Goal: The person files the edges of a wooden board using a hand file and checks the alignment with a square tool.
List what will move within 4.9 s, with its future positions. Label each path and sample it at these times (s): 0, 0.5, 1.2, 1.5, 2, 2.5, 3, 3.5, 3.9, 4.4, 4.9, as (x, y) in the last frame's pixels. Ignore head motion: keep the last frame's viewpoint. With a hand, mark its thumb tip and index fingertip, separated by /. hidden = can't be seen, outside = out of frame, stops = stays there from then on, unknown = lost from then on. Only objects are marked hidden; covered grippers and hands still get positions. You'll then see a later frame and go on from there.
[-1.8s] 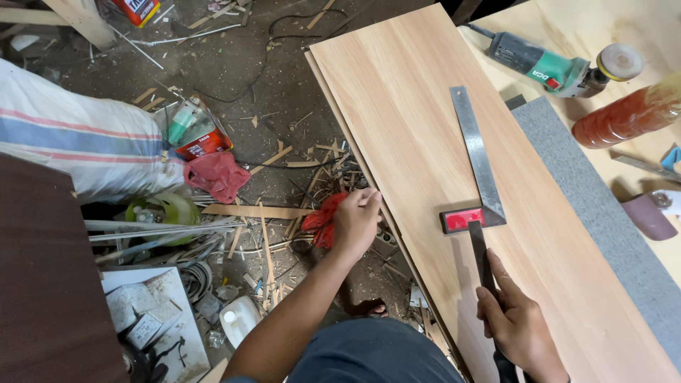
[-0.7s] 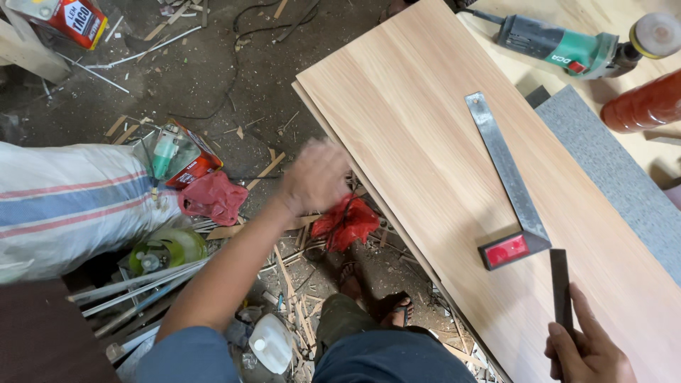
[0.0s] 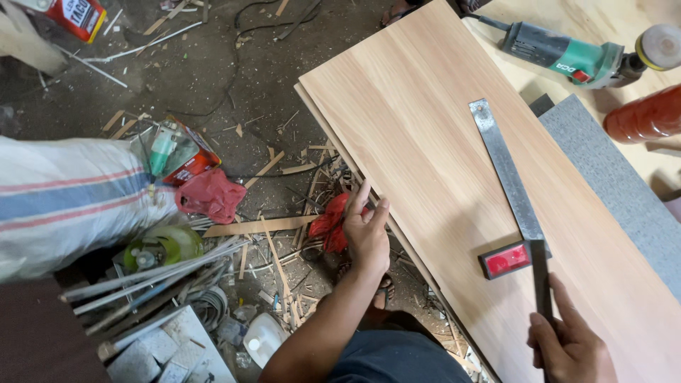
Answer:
hand file with black and yellow handle: (545, 314) (455, 241) (402, 194) (400, 218) (417, 214) (418, 206) (413, 226) (425, 226) (433, 229) (463, 221) (589, 277)
left hand: (385, 200)/(366, 180) (385, 197)/(387, 200) (353, 154)/(368, 156) (362, 153)/(370, 147) (373, 162)/(374, 160) (376, 166)/(372, 174) (375, 169)/(371, 174) (376, 171)/(378, 182) (376, 169)/(373, 183) (426, 260)/(429, 240) (307, 124)/(304, 125)
right hand: (534, 316)/(553, 275) (447, 246)/(437, 197) (400, 190)/(372, 156) (394, 213)/(378, 171) (416, 212)/(387, 174) (418, 202)/(385, 170) (405, 218)/(385, 182) (420, 217)/(389, 180) (417, 218)/(393, 186) (460, 223)/(455, 176) (579, 277)/(587, 259)

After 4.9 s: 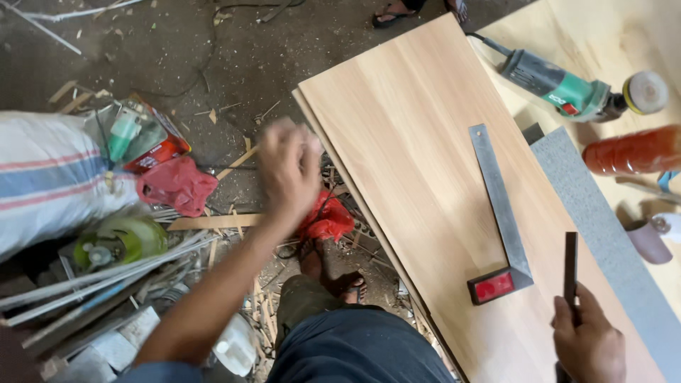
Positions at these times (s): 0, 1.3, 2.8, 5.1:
steel try square with red and black stock: (503, 213) (489, 203) (407, 285) hidden
left hand: (313, 135)/(307, 135) (378, 221)/(376, 218) (386, 227)/(381, 178) (354, 169)/(333, 144)
right hand: (560, 302)/(567, 285) (472, 200)/(493, 187) (405, 297)/(400, 298) (620, 357)/(616, 333)

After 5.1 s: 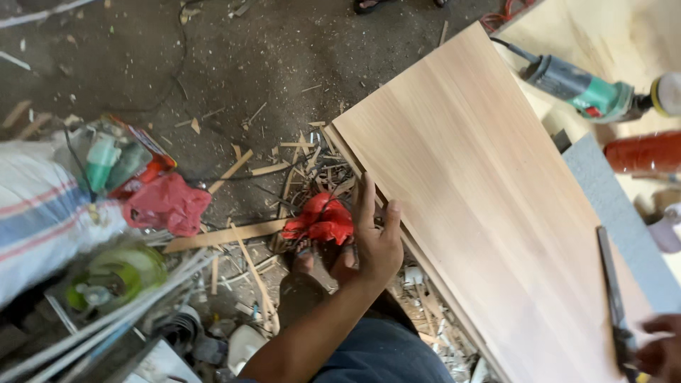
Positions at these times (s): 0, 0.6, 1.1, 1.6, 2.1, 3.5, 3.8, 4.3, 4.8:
steel try square with red and black stock: hidden (485, 233) (485, 239) (480, 247) (463, 281) (523, 354) (530, 367) (556, 377) outside
left hand: (392, 203)/(366, 177) (353, 142)/(375, 145) (360, 138)/(374, 133) (353, 126)/(372, 151) (365, 152)/(381, 168) (422, 233)/(434, 249) (435, 251)/(435, 240) (452, 263)/(428, 236) (451, 275)/(432, 250)
right hand: (651, 350)/(643, 325) (414, 184)/(378, 131) (417, 188)/(367, 137) (418, 189)/(382, 142) (421, 218)/(388, 167) (470, 287)/(438, 235) (477, 299)/(446, 249) (494, 305)/(461, 257) (482, 312)/(464, 268)

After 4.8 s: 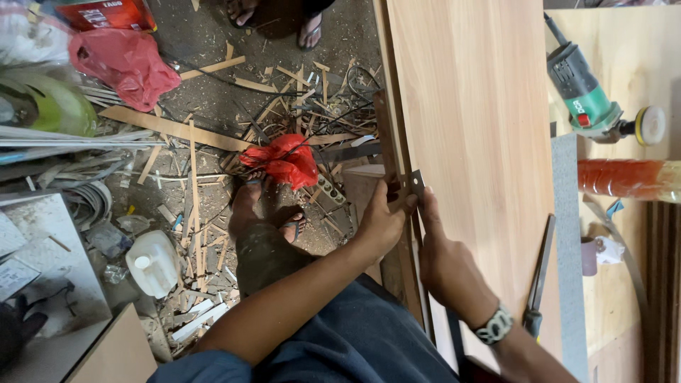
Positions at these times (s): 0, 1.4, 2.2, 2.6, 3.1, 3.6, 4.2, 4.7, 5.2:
steel try square with red and black stock: (452, 319) (502, 327) (482, 336) (449, 367) outside (440, 375) (482, 349) (494, 302) (491, 296)
left hand: (416, 194)/(404, 174) (405, 199)/(396, 212) (409, 205)/(419, 211) (418, 207)/(416, 202) (422, 194)/(407, 192) (413, 199)/(400, 196) (344, 99)/(322, 109) (400, 197)/(392, 210) (388, 150)/(385, 152)
right hand: (427, 243)/(432, 191) (495, 286)/(532, 240) (478, 288)/(521, 254) (452, 316)/(500, 296) (423, 352)/(474, 346) (447, 330)/(499, 321) (480, 312)/(535, 291) (488, 262)/(538, 225) (485, 258)/(530, 221)

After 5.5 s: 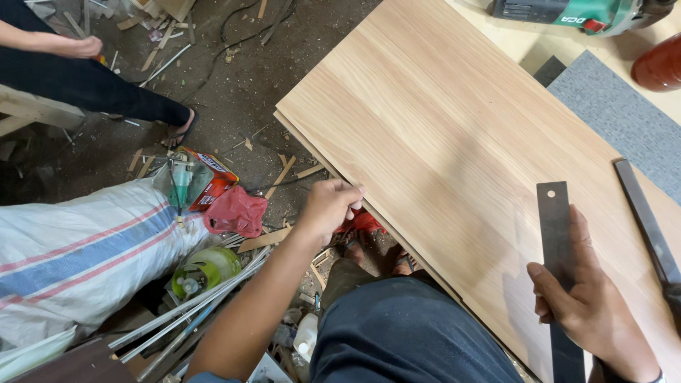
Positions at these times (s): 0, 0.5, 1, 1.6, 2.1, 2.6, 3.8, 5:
steel try square with red and black stock: (563, 314) (547, 314) (541, 318) (542, 371) outside outside (563, 377) outside
left hand: (363, 190)/(359, 200) (363, 199)/(359, 229) (404, 271)/(425, 266) (228, 101)/(224, 114) (389, 263)/(391, 263) (457, 304)/(432, 263) (442, 250)/(451, 256) (454, 269)/(467, 265)
right hand: (534, 270)/(578, 202) (518, 275)/(562, 206) (516, 283)/(564, 212) (524, 330)/(593, 277) outside outside (500, 313)/(462, 263) (535, 337)/(469, 284)

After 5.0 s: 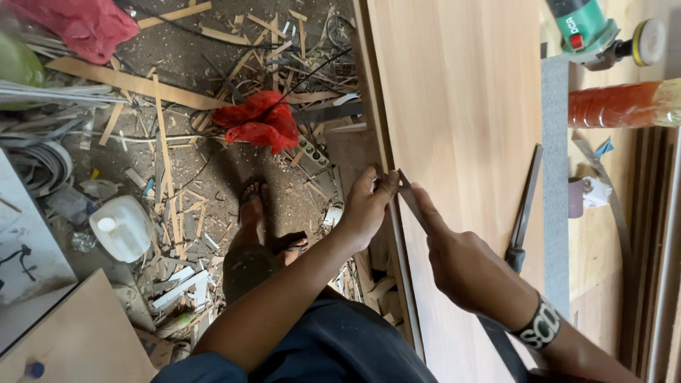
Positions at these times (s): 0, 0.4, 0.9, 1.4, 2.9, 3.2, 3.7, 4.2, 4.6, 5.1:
steel try square with red and black stock: (479, 311) (433, 314) (432, 325) (459, 331) (444, 360) (442, 367) (454, 376) outside outside outside
left hand: (395, 171)/(398, 178) (394, 171)/(396, 180) (399, 181)/(402, 196) (403, 190)/(405, 205) (400, 221)/(398, 233) (401, 228)/(396, 243) (402, 236)/(395, 251) (405, 253)/(401, 266) (412, 265)/(408, 276) (411, 261)/(404, 267)
right hand: (437, 251)/(410, 185) (406, 250)/(416, 191) (410, 254)/(413, 190) (427, 263)/(420, 206) (412, 288)/(420, 233) (412, 301)/(426, 245) (421, 305)/(423, 248) (418, 321)/(425, 266) (422, 328)/(427, 277) (424, 330)/(427, 278)

